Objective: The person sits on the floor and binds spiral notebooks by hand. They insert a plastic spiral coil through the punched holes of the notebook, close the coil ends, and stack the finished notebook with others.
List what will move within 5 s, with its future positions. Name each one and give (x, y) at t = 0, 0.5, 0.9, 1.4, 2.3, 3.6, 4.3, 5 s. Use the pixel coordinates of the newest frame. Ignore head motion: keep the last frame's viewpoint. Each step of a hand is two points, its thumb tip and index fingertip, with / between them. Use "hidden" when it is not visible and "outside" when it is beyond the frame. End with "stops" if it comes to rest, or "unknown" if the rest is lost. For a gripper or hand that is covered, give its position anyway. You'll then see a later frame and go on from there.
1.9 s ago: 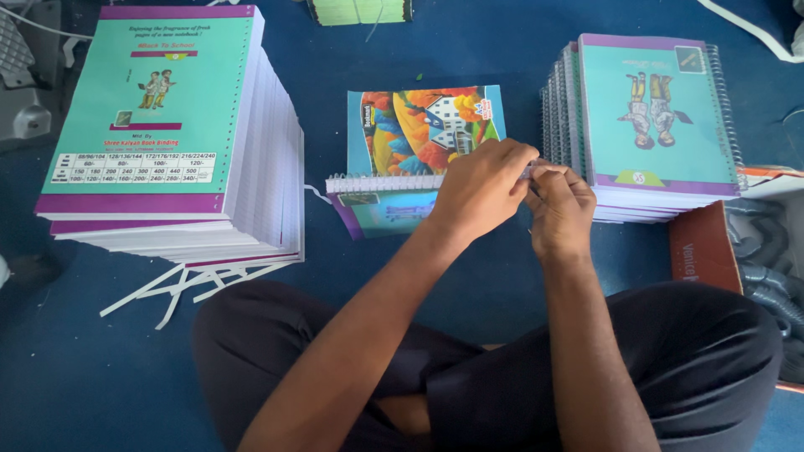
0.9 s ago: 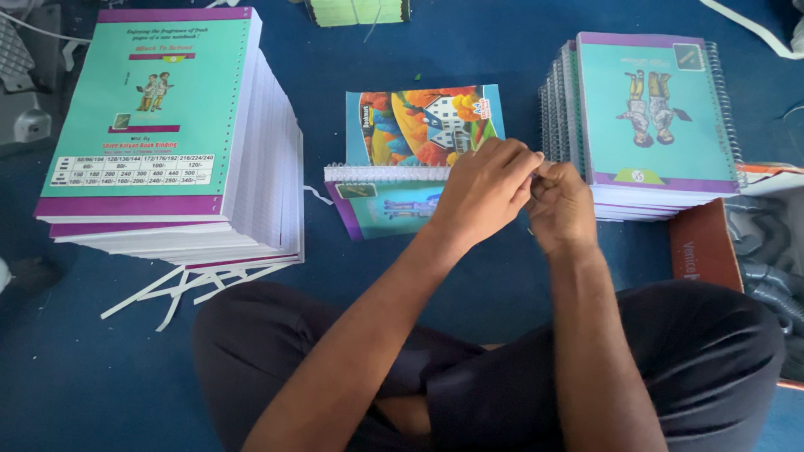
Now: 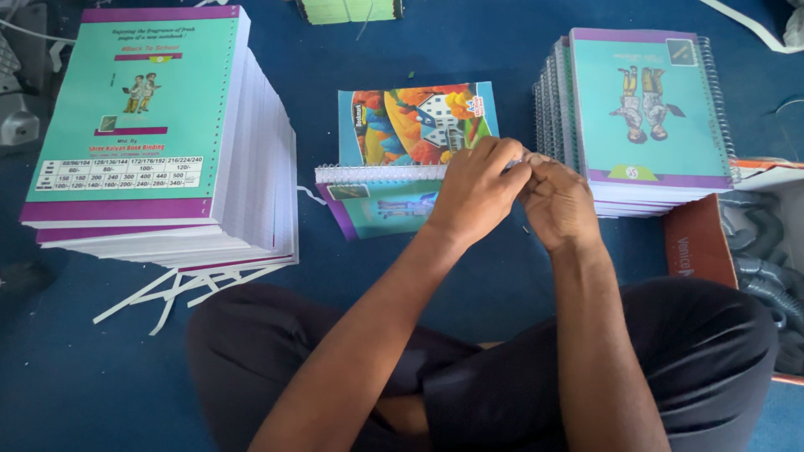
teal spiral-bound notebook: (415, 197) (414, 195) (415, 200) (418, 201) (424, 196) (437, 194) (447, 181) (559, 80)
left hand: (517, 174)/(521, 171) (516, 171)/(520, 156) (513, 173)/(510, 159) (515, 173)/(508, 161) (361, 193)/(346, 169) (434, 184)/(440, 157) (445, 166)/(447, 139) (511, 56)/(503, 48)
right hand: (538, 159)/(524, 154) (537, 158)/(528, 158) (535, 160)/(527, 159) (530, 161)/(520, 161) (487, 184)/(499, 170) (476, 201)/(485, 180) (512, 174)/(561, 149) (619, 139)/(607, 121)

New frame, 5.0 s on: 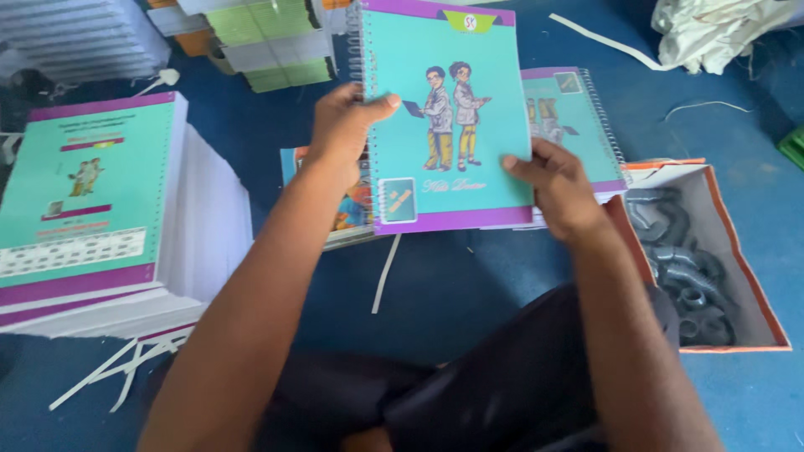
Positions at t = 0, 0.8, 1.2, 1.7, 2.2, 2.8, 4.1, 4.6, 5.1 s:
teal spiral-bound notebook: (446, 116) (558, 112) (547, 119) (545, 124) (545, 120) (543, 122) (545, 131) stops
left hand: (397, 101)/(394, 95) (512, 100)/(506, 99) (496, 111)/(494, 110) (497, 116)/(490, 115) (496, 123)/(489, 109) (500, 139)/(468, 113) (326, 235)/(324, 218) (284, 213)/(283, 203) (192, 191)/(121, 154)
right hand: (508, 159)/(500, 143) (616, 130)/(609, 126) (602, 133)/(607, 134) (602, 137)/(617, 124) (605, 136)/(610, 135) (598, 137)/(608, 139) (408, 219)/(402, 192) (403, 223)/(397, 192) (403, 225)/(401, 192)

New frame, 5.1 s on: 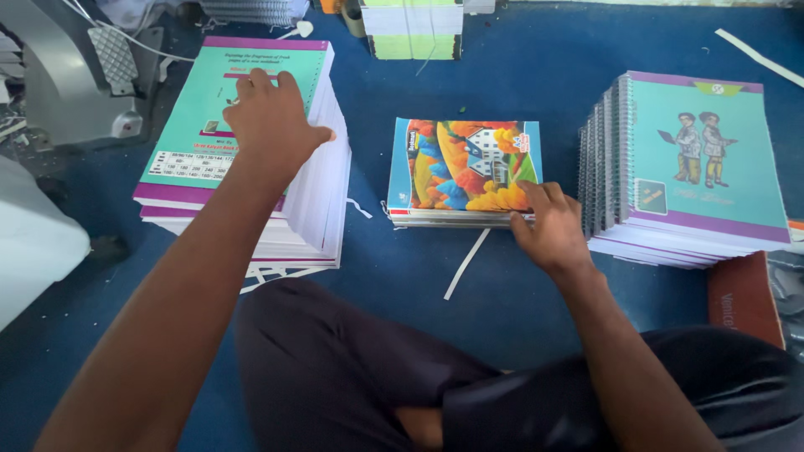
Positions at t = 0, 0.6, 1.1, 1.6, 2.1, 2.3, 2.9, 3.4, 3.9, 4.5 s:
teal unbound punched notebook: (236, 123) (229, 122) (225, 118) (273, 42) (459, 96) (492, 124) (480, 171) (475, 214) (479, 218) (496, 170)
left hand: (328, 135)/(280, 86) (297, 113)/(274, 105) (281, 112)/(282, 103) (315, 52)/(309, 44) (477, 22)/(449, 22) (496, 64)/(469, 75) (435, 126)/(443, 139) (425, 184)/(432, 193) (439, 201)/(439, 198) (445, 171)/(437, 152)
right hand: (516, 216)/(523, 182) (518, 215)/(524, 181) (518, 220)/(524, 184) (530, 206)/(537, 174) (544, 188)/(548, 169) (576, 165)/(549, 159) (526, 178)/(509, 169) (506, 203)/(505, 195) (506, 209)/(516, 202) (525, 173)/(542, 146)

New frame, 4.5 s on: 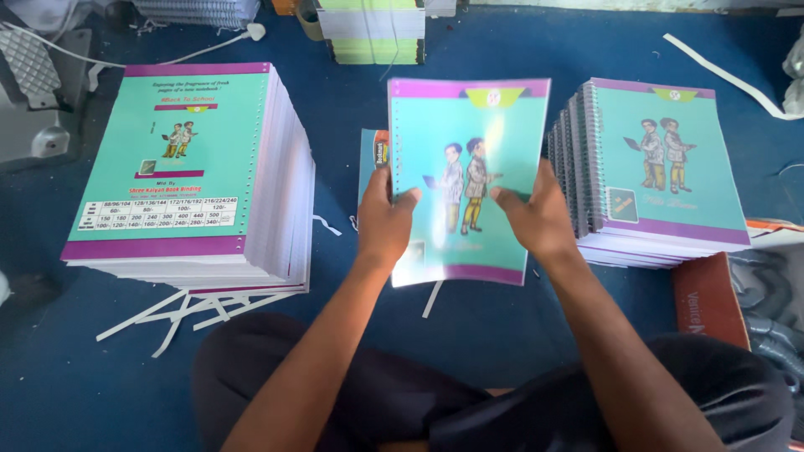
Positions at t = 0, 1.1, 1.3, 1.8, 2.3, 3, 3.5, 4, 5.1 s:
teal unbound punched notebook: (465, 182) (477, 138) (481, 133) (478, 133) (479, 133) (449, 175) (441, 184) (456, 179) (474, 156)
left hand: (415, 191)/(405, 170) (421, 161)/(396, 127) (422, 154)/(403, 128) (421, 167)/(398, 135) (418, 170)/(397, 128) (410, 193)/(410, 182) (417, 203)/(407, 193) (371, 183)/(387, 177) (389, 173)/(390, 154)
right hand: (496, 190)/(512, 162) (500, 159)/(521, 127) (502, 152)/(529, 121) (500, 159)/(521, 127) (498, 157)/(513, 134) (582, 153)/(507, 174) (484, 195)/(492, 179) (511, 193)/(515, 174) (543, 168)/(544, 147)

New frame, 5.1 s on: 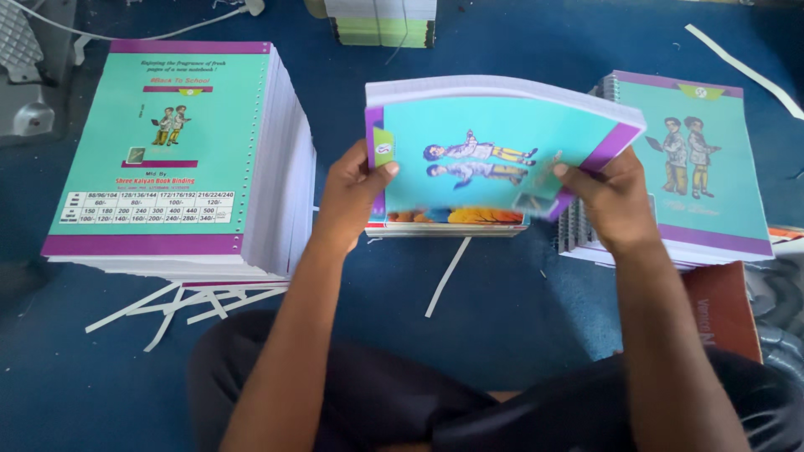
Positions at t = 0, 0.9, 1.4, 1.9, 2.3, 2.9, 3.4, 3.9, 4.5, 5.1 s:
teal unbound punched notebook: (487, 153) (485, 151) (486, 148) (481, 148) (469, 172) (468, 184) (459, 187) stops
left hand: (398, 169)/(399, 149) (402, 170)/(386, 144) (401, 171)/(390, 153) (401, 168)/(389, 155) (401, 183)/(397, 177) (405, 190)/(398, 189) (401, 190)/(379, 179) (407, 199)/(395, 181) (439, 215)/(432, 195) (446, 238)/(429, 196)
right hand: (559, 169)/(561, 147) (553, 164)/(559, 146) (547, 170)/(562, 147) (540, 170)/(549, 150) (532, 182)/(535, 161) (526, 193)/(530, 175) (521, 197)/(533, 161) (523, 194)/(515, 184) (485, 215)/(506, 178) (490, 247)/(521, 191)

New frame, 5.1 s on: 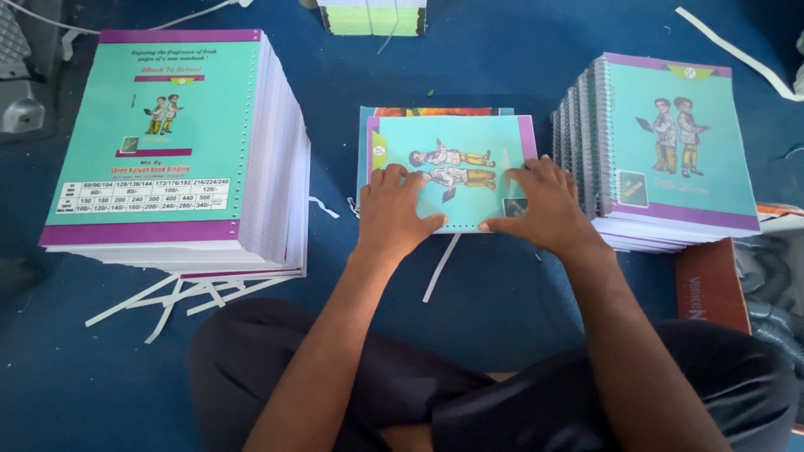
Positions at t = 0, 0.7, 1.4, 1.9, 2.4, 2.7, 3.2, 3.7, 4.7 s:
left hand: (439, 221)/(421, 180) (438, 230)/(432, 194) (434, 236)/(445, 215) (431, 235)/(444, 218) (430, 236)/(444, 218) (430, 238)/(444, 218) (355, 191)/(351, 177) (364, 188)/(346, 161) (483, 214)/(490, 199)
right hand: (484, 230)/(513, 175) (523, 208)/(536, 181) (518, 218)/(527, 189) (518, 220)/(529, 190) (517, 221)/(526, 191) (519, 221)/(529, 191) (522, 218)/(534, 185) (531, 193)/(585, 132) (759, 199)/(776, 186)

